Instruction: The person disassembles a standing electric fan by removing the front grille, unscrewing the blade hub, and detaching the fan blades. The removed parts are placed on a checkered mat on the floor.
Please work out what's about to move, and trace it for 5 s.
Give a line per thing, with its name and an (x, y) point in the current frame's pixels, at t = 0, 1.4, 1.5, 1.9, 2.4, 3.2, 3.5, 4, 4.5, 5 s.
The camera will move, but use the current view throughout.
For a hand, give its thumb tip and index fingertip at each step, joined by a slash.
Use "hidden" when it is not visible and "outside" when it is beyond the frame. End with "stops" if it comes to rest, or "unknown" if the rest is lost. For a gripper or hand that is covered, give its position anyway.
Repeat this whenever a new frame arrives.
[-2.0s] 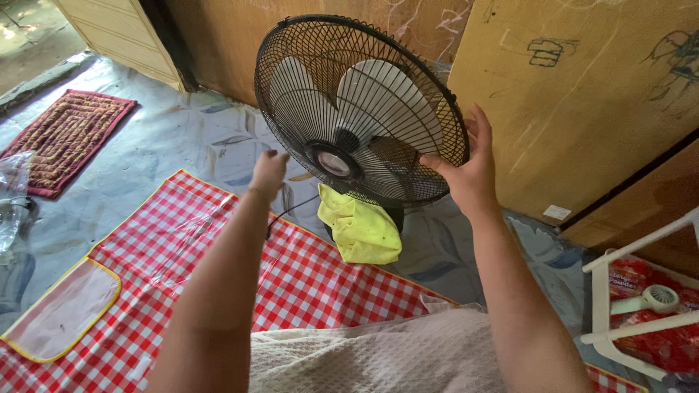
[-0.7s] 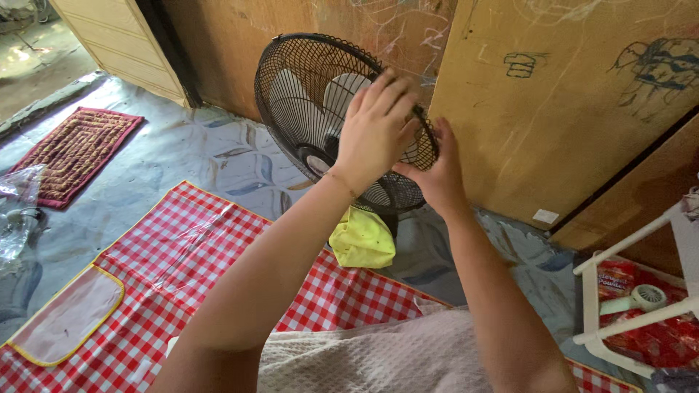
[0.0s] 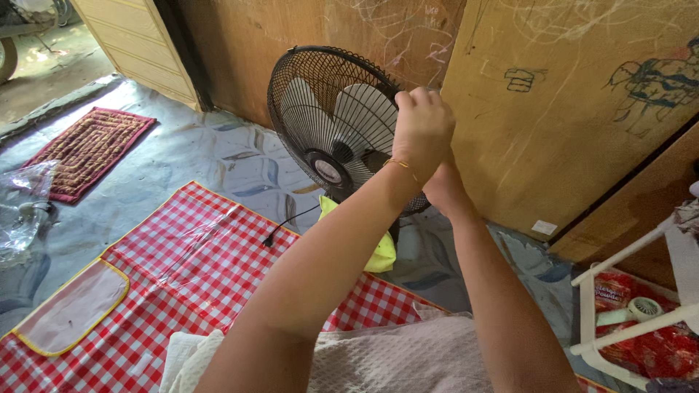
left hand: (434, 123)/(428, 113) (423, 111)/(405, 105) (422, 114)/(405, 104) (435, 103)/(414, 79) (401, 150)/(369, 68) (426, 149)/(372, 70) (423, 152)/(373, 72) (424, 153)/(374, 73) (414, 154)/(375, 75) (310, 138)/(289, 118)
right hand: (408, 161)/(420, 129) (422, 172)/(430, 164) (418, 172)/(428, 160) (418, 162)/(421, 139) (403, 172)/(438, 113) (398, 108)/(410, 128) (395, 110)/(410, 123) (400, 114)/(417, 132) (408, 139)/(420, 135) (426, 131)/(433, 125)

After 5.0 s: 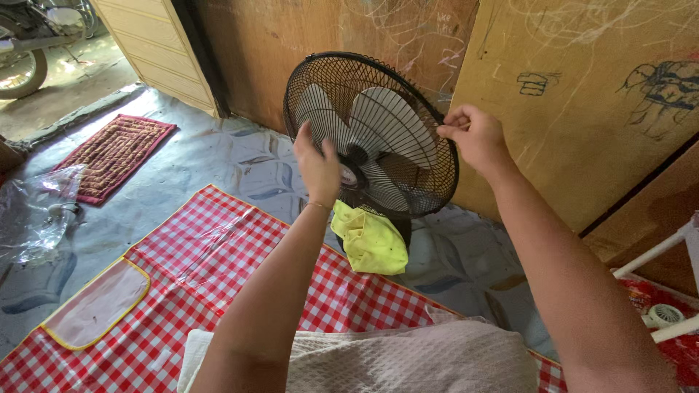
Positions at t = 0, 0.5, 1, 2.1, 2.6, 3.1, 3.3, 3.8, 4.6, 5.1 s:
left hand: (328, 138)/(308, 120) (333, 165)/(318, 154) (350, 122)/(347, 117) (344, 104)/(338, 104) (344, 106)/(336, 105) (344, 105)/(336, 104) (343, 105)/(336, 105) (347, 102)/(339, 100) (344, 102)/(339, 101) (373, 184)/(357, 180)
right hand: (440, 131)/(447, 125) (443, 130)/(449, 124) (441, 132)/(449, 126) (437, 126)/(442, 128) (424, 125)/(439, 131) (414, 115)/(429, 127) (415, 114)/(431, 125) (418, 106)/(433, 118) (432, 212)/(426, 215) (435, 211)/(436, 215)

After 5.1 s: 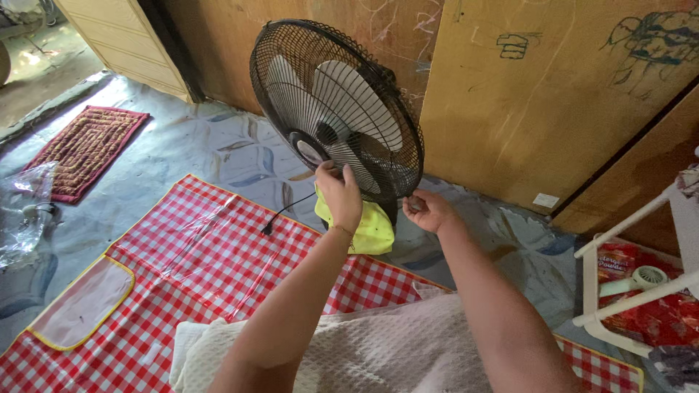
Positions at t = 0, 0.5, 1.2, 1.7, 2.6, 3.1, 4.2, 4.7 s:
black electric fan: (339, 126) (337, 125) (336, 121) (340, 129) (356, 140) (355, 146) (383, 150) (379, 150)
left hand: (347, 166)/(331, 163) (379, 164)/(326, 166) (370, 160)/(323, 161) (272, 155)/(267, 159) (312, 206)/(312, 207) (332, 215)/(321, 203) (329, 187)/(333, 180) (339, 187)/(340, 180)
right hand: (416, 189)/(417, 194) (417, 187)/(413, 186) (414, 186)/(415, 184) (405, 205)/(404, 201) (378, 209)/(374, 217) (371, 220)/(370, 224) (394, 205)/(404, 206) (399, 206)/(406, 205)

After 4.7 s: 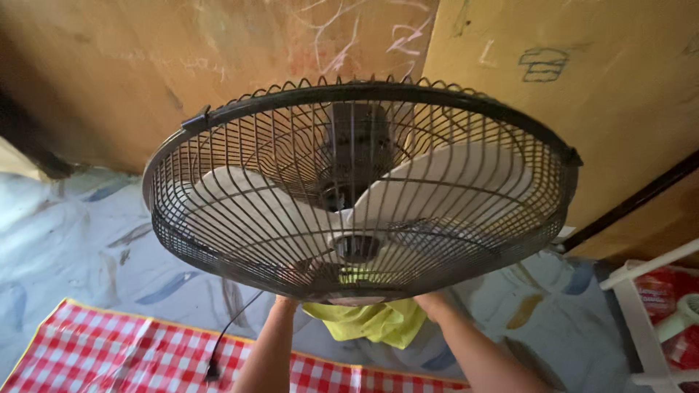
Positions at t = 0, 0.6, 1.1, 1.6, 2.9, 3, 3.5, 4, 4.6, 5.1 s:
black electric fan: (358, 205) (397, 213) (437, 165) (448, 306) (448, 318) (451, 314) (449, 320) (462, 346) (466, 348) outside
left hand: (315, 267)/(313, 255) (276, 305)/(280, 298) (194, 249)/(208, 239) (378, 311)/(324, 294) (414, 209)/(353, 219) (338, 163)/(320, 200) (363, 99)/(323, 192) (417, 129)/(351, 201) (346, 101)/(318, 197) (151, 389)/(156, 360)
right hand: (402, 278)/(406, 271) (404, 277)/(407, 267) (436, 328)/(424, 308) (593, 309)/(589, 238) (413, 190)/(464, 214) (410, 187)/(462, 213) (405, 181)/(432, 191) (427, 199)/(440, 204) (411, 205)/(467, 229) (571, 286)/(601, 259)

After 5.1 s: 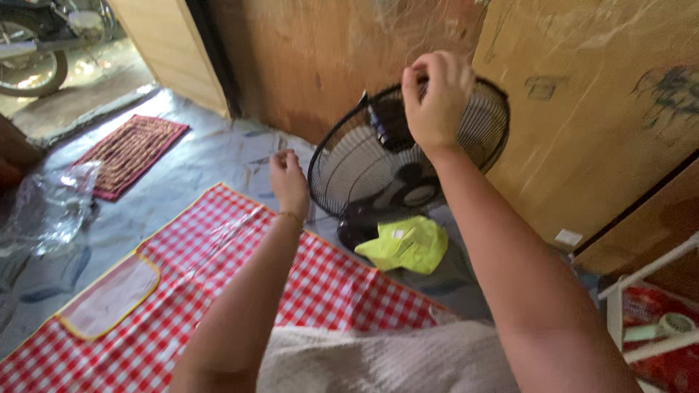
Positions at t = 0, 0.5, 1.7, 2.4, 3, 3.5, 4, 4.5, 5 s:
black electric fan: (406, 162) (397, 159) (397, 148) (394, 144) (391, 149) (398, 152) (396, 149) (383, 144) (395, 152)
left hand: (291, 155)/(292, 152) (296, 197)/(297, 190) (294, 160)/(315, 171) (294, 167)/(303, 183) (305, 184)/(300, 197) (318, 190)/(319, 204) (318, 188)/(317, 205) (301, 178)/(308, 175) (322, 116)/(320, 109)
right hand: (405, 70)/(416, 71) (362, 168)/(365, 157) (301, 160)/(304, 156) (305, 165)/(307, 158) (304, 160)/(304, 161) (308, 164)/(309, 162) (312, 169)/(313, 166) (305, 165)/(304, 152) (423, 92)/(440, 79)

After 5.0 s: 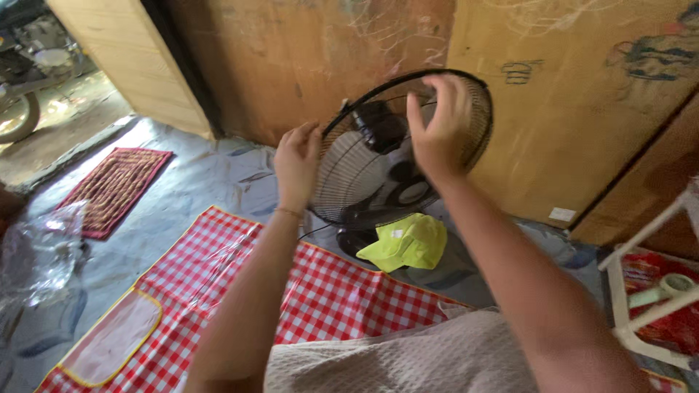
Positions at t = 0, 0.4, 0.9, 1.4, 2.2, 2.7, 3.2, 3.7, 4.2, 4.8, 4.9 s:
left hand: (315, 131)/(312, 125) (316, 136)/(313, 130) (309, 130)/(304, 126) (312, 122)/(307, 116) (489, 121)/(470, 73) (483, 129)/(463, 72) (485, 131)/(461, 73) (483, 134)/(462, 75) (487, 98)/(466, 65) (500, 92)/(494, 92) (501, 94)/(494, 93)
right hand: (413, 97)/(429, 83) (456, 138)/(459, 139) (483, 99)/(473, 87) (492, 70)/(483, 92) (466, 71)/(463, 80) (465, 76)/(469, 88) (470, 84)/(468, 92) (471, 87)/(479, 103) (497, 92)/(489, 101) (504, 102)/(490, 100) (508, 102)/(495, 98)

